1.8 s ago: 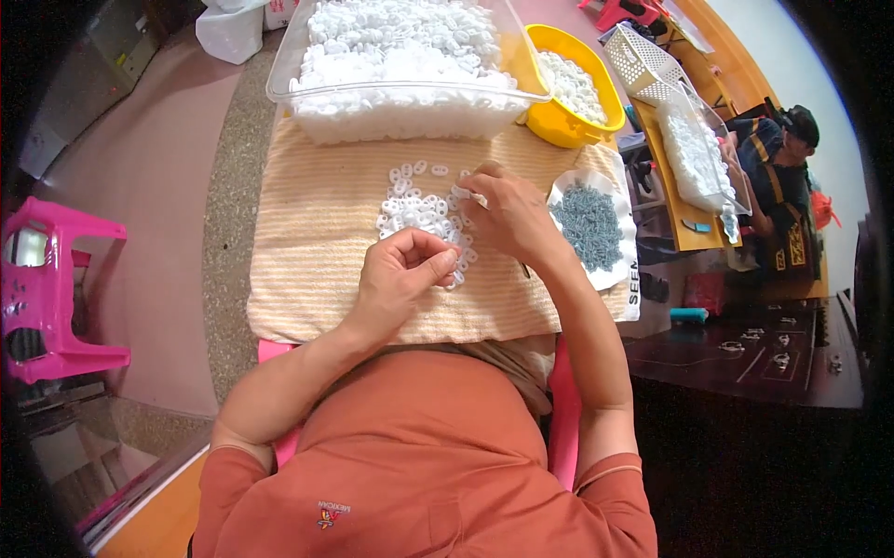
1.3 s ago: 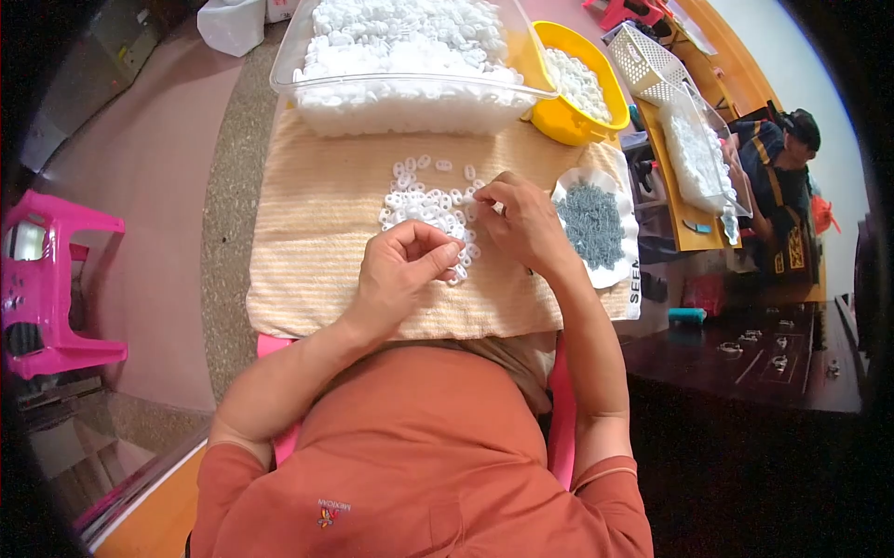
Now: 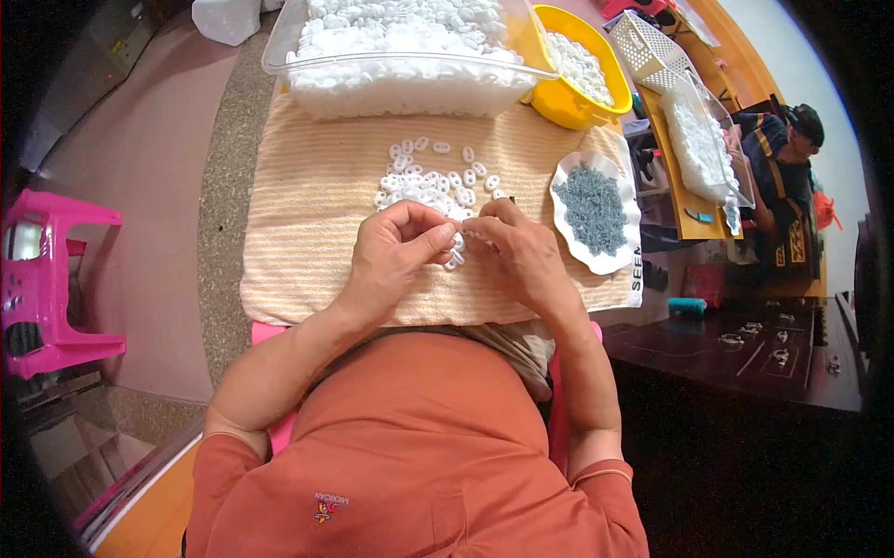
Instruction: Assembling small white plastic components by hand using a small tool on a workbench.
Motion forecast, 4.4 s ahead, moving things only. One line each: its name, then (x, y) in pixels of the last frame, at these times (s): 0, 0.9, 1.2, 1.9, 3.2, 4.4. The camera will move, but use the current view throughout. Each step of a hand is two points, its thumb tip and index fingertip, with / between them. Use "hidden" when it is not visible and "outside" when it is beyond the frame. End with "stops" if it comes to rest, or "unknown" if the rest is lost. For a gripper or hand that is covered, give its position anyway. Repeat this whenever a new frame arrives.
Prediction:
small white plastic plunger insert: hidden hidden hidden (467, 244) (478, 268) (483, 282)
left hand: (447, 228)/(449, 226) (453, 232)/(453, 231) (453, 233)/(453, 233) (459, 242)/(460, 240) (471, 269)/(477, 259) (476, 288)/(481, 277)
right hand: (480, 247)/(473, 230) (470, 235)/(477, 228) (471, 231)/(478, 224) (471, 257)/(465, 247) (502, 278)/(498, 266) (586, 238)/(588, 234)

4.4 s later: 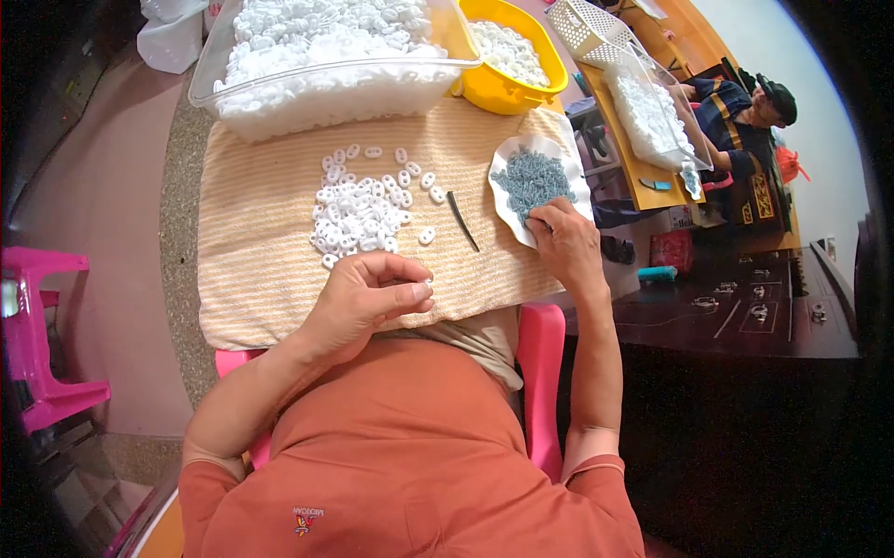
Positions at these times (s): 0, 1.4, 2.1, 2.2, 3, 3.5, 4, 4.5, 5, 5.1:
left hand: (420, 289)/(425, 276) (427, 282)/(441, 287) (425, 281)/(436, 283) (425, 279)/(433, 282) (418, 282)/(413, 275) (417, 280)/(414, 281) (424, 279)/(428, 287) (418, 272)/(426, 271) (417, 274)/(420, 267) (416, 274)/(420, 267)
right hand: (535, 222)/(536, 217) (441, 284)/(443, 284) (437, 281)/(441, 281) (436, 281)/(438, 281) (434, 278)/(425, 283) (484, 246)/(484, 250) (452, 284)/(448, 262) (440, 278)/(437, 271) stops

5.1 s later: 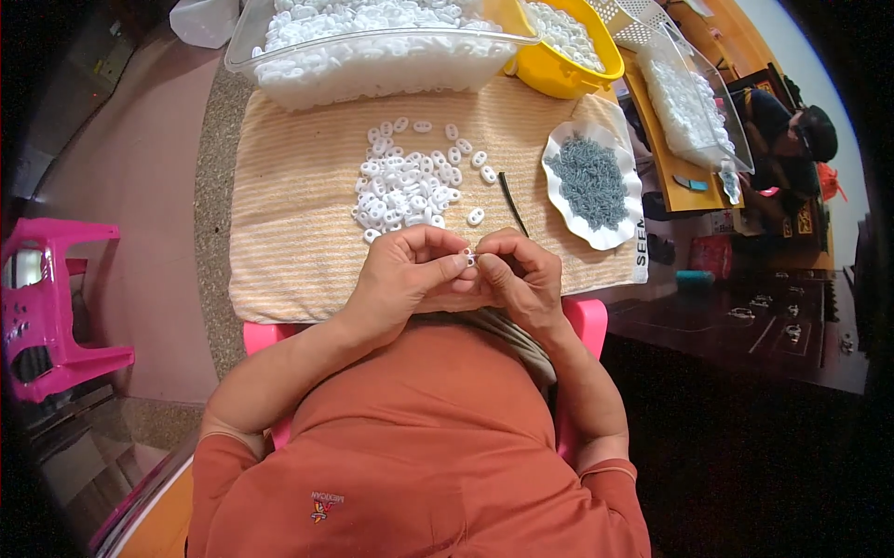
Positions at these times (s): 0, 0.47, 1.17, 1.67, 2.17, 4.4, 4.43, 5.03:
small white plastic plunger insert: (469, 258) (466, 255) (467, 261) (467, 260) (468, 256) (459, 247) stops
right hand: (484, 260)/(480, 258) (485, 258)/(480, 261) (481, 262)/(476, 267) (479, 261)/(473, 266) (482, 260)/(474, 257) (476, 227)/(476, 215) (476, 228)/(476, 216) (483, 242)/(470, 217)

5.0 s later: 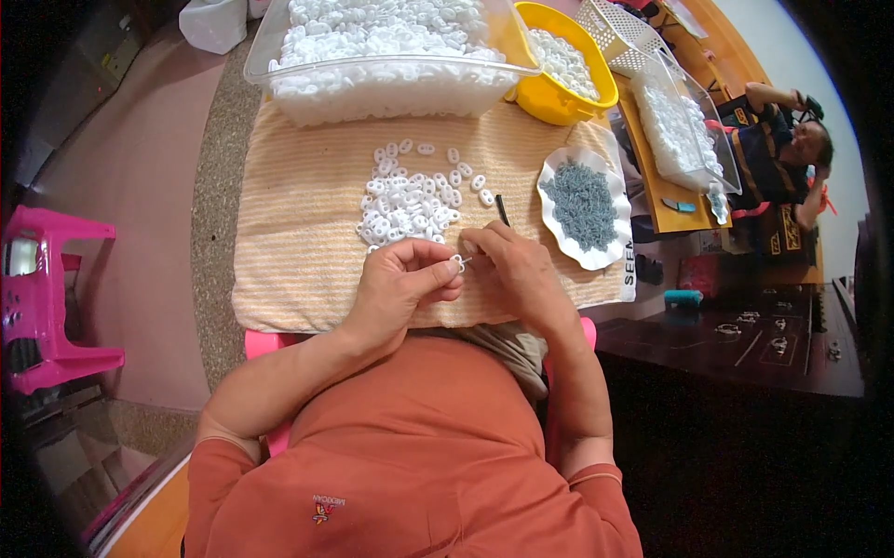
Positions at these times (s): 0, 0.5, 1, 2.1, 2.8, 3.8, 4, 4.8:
white oval two-hole plastic shell: (472, 248) (477, 255) (480, 257) (474, 265) (474, 268) (477, 270) (474, 273) (469, 279)
left hand: (451, 263)/(452, 258) (451, 262)/(451, 257) (452, 263)/(452, 259) (457, 267)/(457, 261) (460, 269)/(461, 264) (462, 268)/(461, 268) (462, 270)/(459, 273) (463, 277)/(459, 281)
right hand: (480, 261)/(468, 237) (479, 271)/(474, 244) (482, 271)/(475, 243) (478, 278)/(469, 253) (477, 281)/(466, 256) (482, 280)/(469, 253) (482, 284)/(468, 258) (467, 291)/(460, 266)

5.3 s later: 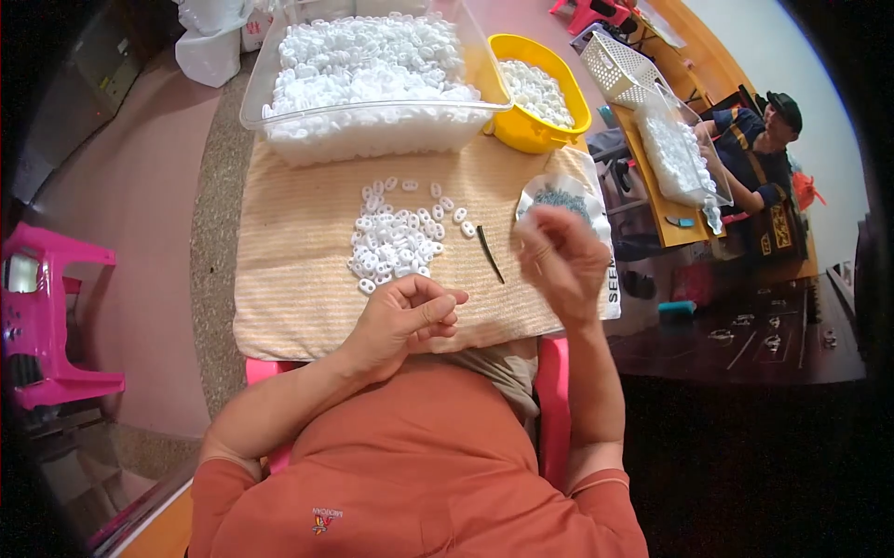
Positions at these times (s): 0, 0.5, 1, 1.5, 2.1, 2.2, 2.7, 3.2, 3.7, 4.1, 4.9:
left hand: (448, 299)/(448, 300) (451, 300)/(448, 304) (450, 302)/(448, 304) (453, 303)/(449, 306) (453, 305)/(449, 307) (453, 304)/(448, 307) (453, 305)/(449, 308) (453, 305)/(452, 308) (469, 332)/(468, 328) (474, 344)/(473, 340) unknown
right hand: (527, 232)/(531, 216) (534, 162)/(537, 150) (470, 229)/(470, 218) (446, 247)/(441, 231) (438, 254)/(430, 234) (436, 255)/(430, 235) (424, 253)/(426, 237) (447, 237)/(449, 228) (420, 271)/(409, 251) (423, 266)/(409, 253) (421, 256)/(417, 243)

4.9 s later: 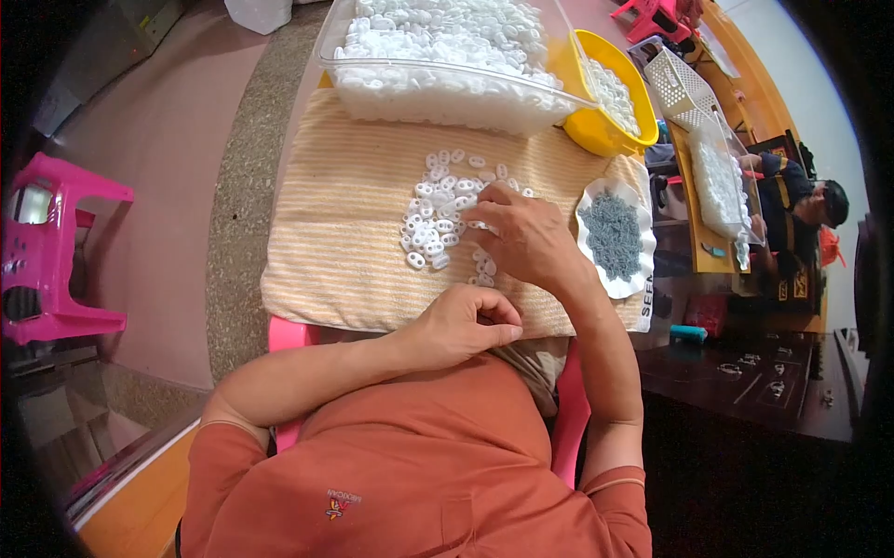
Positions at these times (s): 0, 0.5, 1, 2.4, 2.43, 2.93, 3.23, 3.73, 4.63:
right hand: (477, 236)/(474, 221) (469, 239)/(467, 225) (470, 236)/(464, 230) (510, 281)/(506, 268) (510, 282)/(507, 268) (549, 279)/(554, 267) (603, 276)/(610, 265) (607, 256)/(612, 243) (612, 250)/(612, 251)

